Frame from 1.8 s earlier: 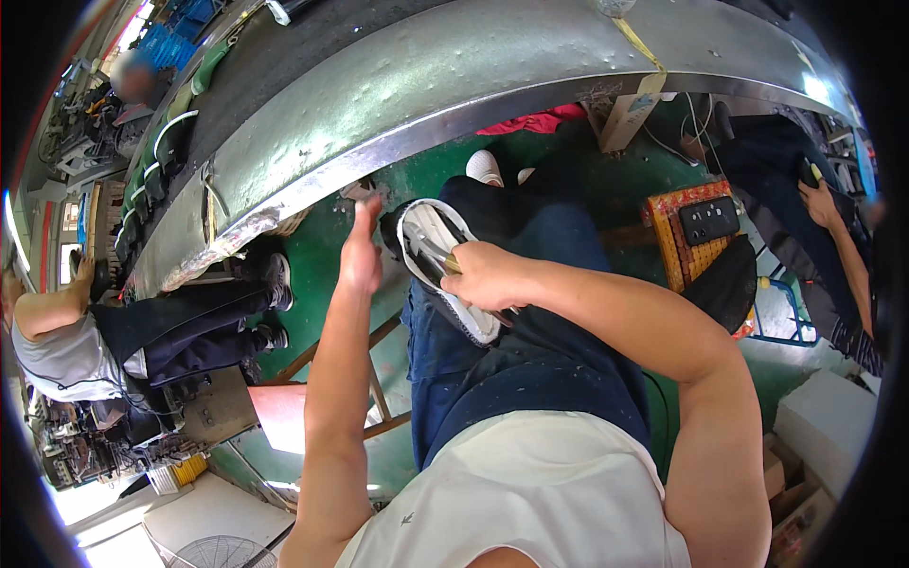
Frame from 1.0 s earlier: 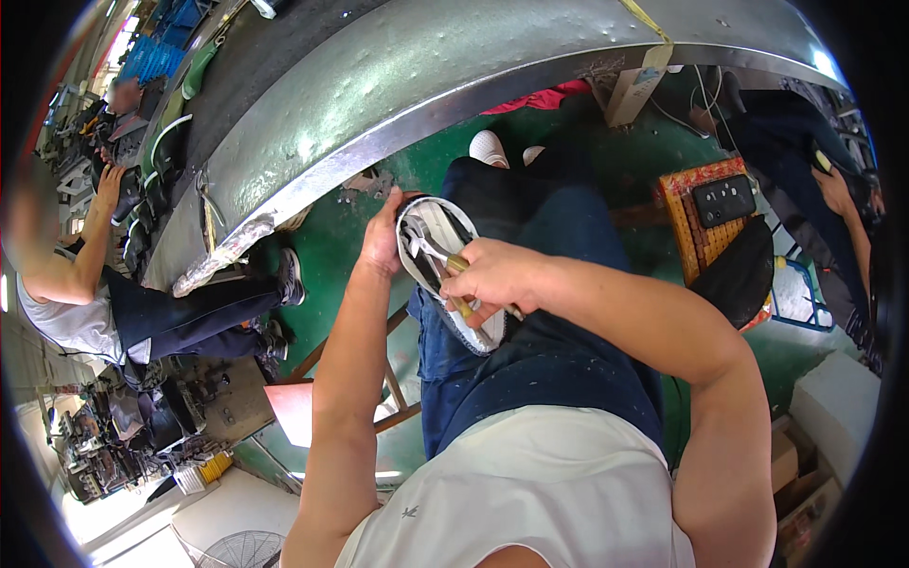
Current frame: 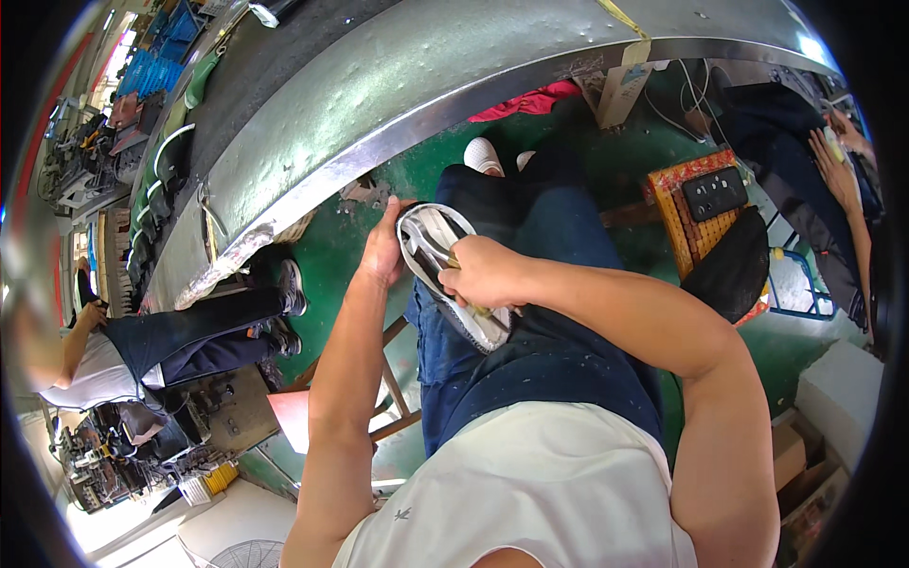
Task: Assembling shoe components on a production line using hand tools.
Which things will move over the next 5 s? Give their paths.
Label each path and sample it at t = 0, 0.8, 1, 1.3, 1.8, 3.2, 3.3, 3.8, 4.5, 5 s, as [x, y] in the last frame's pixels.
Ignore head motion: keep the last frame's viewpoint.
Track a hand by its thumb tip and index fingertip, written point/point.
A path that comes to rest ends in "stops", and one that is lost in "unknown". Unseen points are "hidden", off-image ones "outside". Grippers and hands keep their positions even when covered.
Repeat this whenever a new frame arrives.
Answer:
metal lasting pliers: [446, 264] [461, 269] [507, 274] [532, 267] [559, 243] [534, 260] [528, 256] [545, 259] [560, 199] [538, 212]
black ankle boot on a last, white insole: [453, 275] [460, 276] [470, 279] [492, 284] [517, 284] [514, 282] [519, 279] [520, 278] [527, 292] [522, 300]
left hand: [390, 197]/[420, 204] [401, 193]/[432, 202] [414, 194]/[442, 203] [454, 191]/[481, 204] [521, 253]/[509, 195] [489, 217]/[503, 201] [491, 223]/[506, 203] [489, 229]/[508, 203] [522, 334]/[492, 271] [539, 365]/[489, 288]
right hand: [439, 281]/[452, 283] [449, 285]/[452, 293] [502, 304]/[503, 305] [529, 302]/[526, 297] [553, 266]/[574, 274] [526, 266]/[515, 271] [519, 257]/[508, 267] [534, 273]/[533, 283] [540, 251]/[538, 229] [517, 258]/[519, 236]

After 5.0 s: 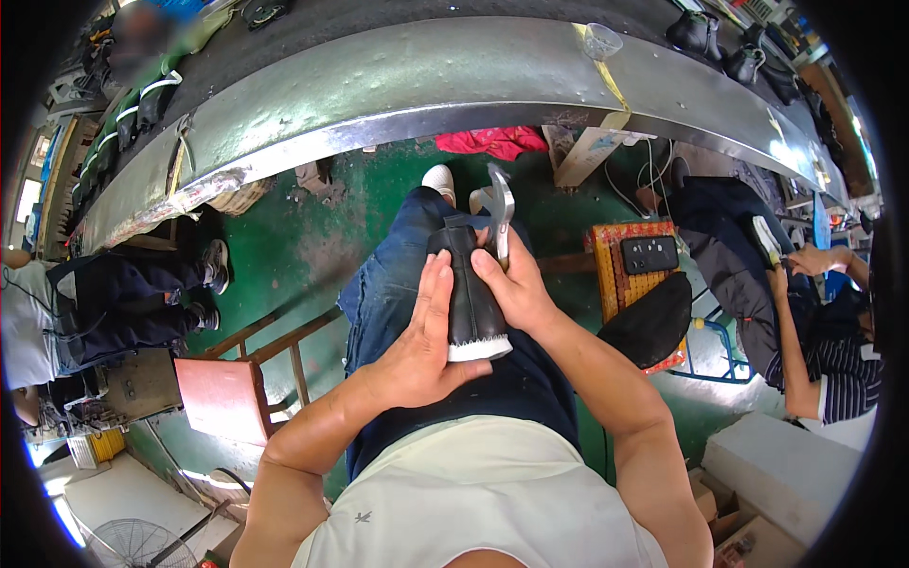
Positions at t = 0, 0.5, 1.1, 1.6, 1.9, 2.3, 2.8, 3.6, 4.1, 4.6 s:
metal lasting pliers: [500, 220] [490, 212] [542, 268] [554, 171] [551, 207] [504, 307] [528, 300] [491, 306] [493, 303] [520, 277]
black ankle boot on a last, white insole: [470, 291] [472, 288] [404, 317] [397, 292] [469, 273] [496, 281] [491, 286] stops
left hand: [474, 356]/[451, 266] [479, 334]/[479, 268] [359, 347]/[347, 297] [353, 281]/[354, 289] [427, 280]/[430, 273] [476, 279]/[479, 267] [430, 256]/[435, 256] [443, 261]/[449, 263] [461, 262]/[467, 264] [430, 254]/[437, 259]
right hand: [474, 254]/[476, 239] [469, 246]/[472, 232] [534, 267]/[525, 262] [550, 189]/[531, 172] [548, 234]/[528, 215] [517, 338]/[502, 327] [536, 337]/[515, 319] [510, 349]/[491, 336] [509, 344]/[488, 329] [523, 317]/[505, 290]

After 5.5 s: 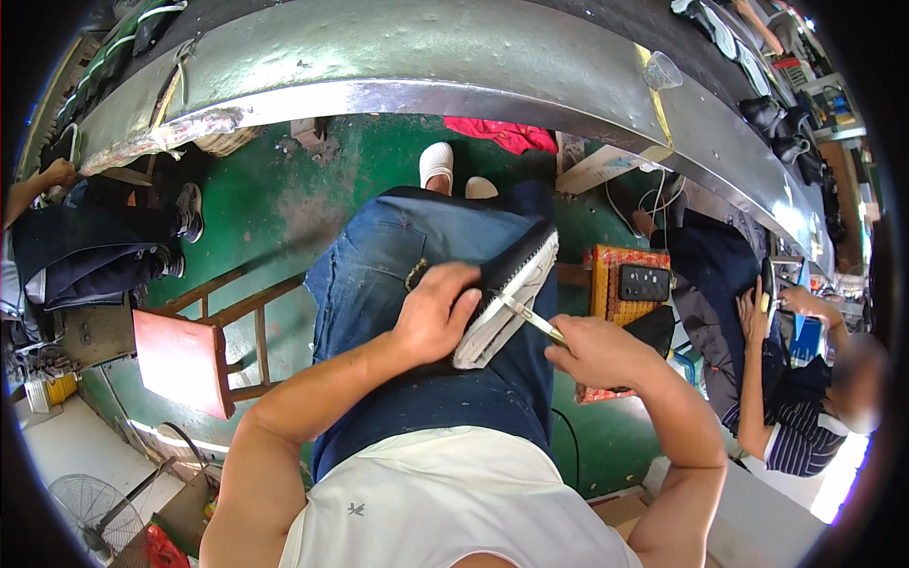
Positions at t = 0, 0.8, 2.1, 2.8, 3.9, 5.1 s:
metal lasting pliers: [534, 319] [523, 298] [520, 239] [520, 310] [528, 290] [496, 311]
black ankle boot on a last, white insole: [503, 295] [500, 273] [498, 273] [499, 272] [464, 284] [469, 290]
left hand: [473, 296]/[472, 271] [489, 289]/[471, 235] [486, 287]/[494, 239] [483, 325]/[459, 243] [466, 328]/[425, 268] [466, 330]/[430, 272]
right hand: [549, 354]/[558, 340] [537, 324]/[537, 307] [530, 255]/[536, 275] [522, 325]/[528, 318] [526, 320]/[519, 303] [515, 341]/[524, 324]

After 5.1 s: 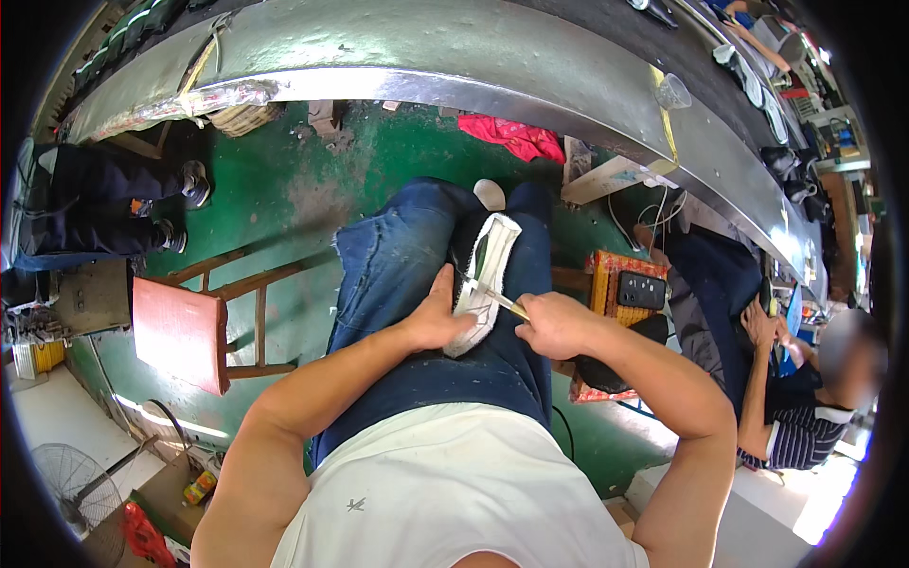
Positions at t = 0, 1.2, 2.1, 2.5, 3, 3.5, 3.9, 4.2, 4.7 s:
metal lasting pliers: [504, 302] [517, 273] [516, 284] [548, 265] [489, 271] [568, 220] [561, 120] [508, 23] [649, 43]
black ankle boot on a last, white insole: [479, 281] [480, 281] [481, 275] [516, 245] [451, 297] [459, 126] [458, 90] [463, 88] outside
left hand: [472, 320]/[441, 262] [474, 286]/[478, 248] [481, 290]/[449, 250] [482, 321]/[461, 227] [473, 346]/[438, 273] [440, 237]/[404, 172] [470, 184]/[441, 112] [474, 195]/[422, 122] [393, 40]/[384, 28]
right hand: [521, 332]/[529, 317] [532, 303]/[535, 292] [522, 305]/[530, 310] [537, 249]/[518, 255] [475, 302]/[478, 285] [544, 250]/[536, 244] [541, 150]/[545, 137] [454, 56]/[500, 51] [636, 45]/[624, 50]

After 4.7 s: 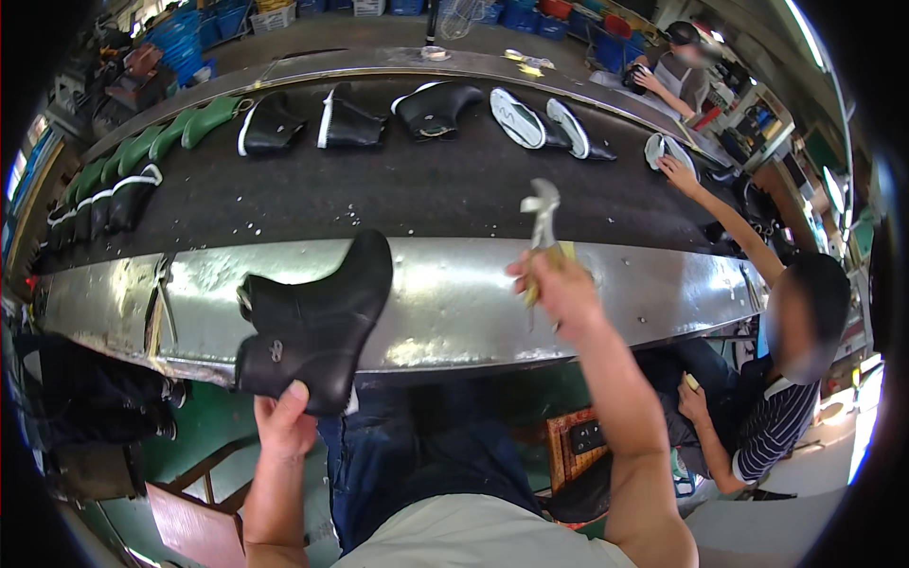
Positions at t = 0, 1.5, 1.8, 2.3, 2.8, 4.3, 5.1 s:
metal lasting pliers: [543, 241] [629, 183] [580, 391] [473, 511] [499, 516] [406, 503] [412, 498]
black ankle boot on a last, white insole: [315, 329] [434, 393] stops
black ankle boot on a last, white insole: [521, 119] [594, 139] [484, 368] [444, 505] [424, 481] [373, 515] [382, 512]
left hand: [300, 383]/[291, 340] [375, 315]/[363, 255] [426, 429]/[372, 343] [430, 532]/[421, 485] [451, 445]/[444, 410] [357, 487]/[344, 451] [371, 494]/[361, 464]
right hand: [528, 255]/[518, 258] [623, 189]/[615, 191] [574, 417]/[562, 409] [478, 532]/[480, 529] [502, 539]/[495, 535] [415, 527]/[409, 523] [432, 523]/[431, 506]

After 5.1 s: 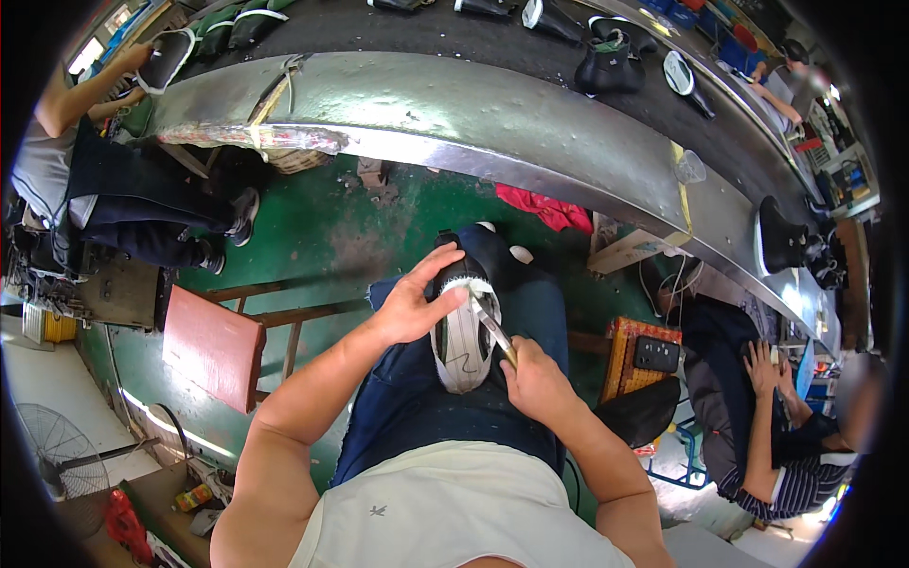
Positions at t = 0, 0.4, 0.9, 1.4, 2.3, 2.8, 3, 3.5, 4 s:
metal lasting pliers: [494, 327] [507, 297] [516, 310] [560, 336] [553, 352] [527, 345] [522, 347] [540, 318] [559, 289]
black ankle boot on a last, white insole: [463, 324] [468, 322] [480, 309] [514, 329] [529, 328] [513, 331] stops
left hand: [460, 298]/[463, 259] [459, 285]/[464, 247] [450, 327]/[447, 308] [491, 351]/[501, 315] [517, 363]/[490, 313] [471, 302]/[500, 312] [479, 298]/[495, 306] [497, 311]/[493, 296] [510, 331]/[517, 296]
right hand: [504, 364]/[510, 343] [502, 339]/[505, 333] [492, 341]/[504, 330] [537, 363]/[539, 354] [573, 377]/[571, 340] [545, 372]/[553, 361] [533, 373]/[542, 360] [554, 348]/[562, 326] [558, 329]/[563, 332]

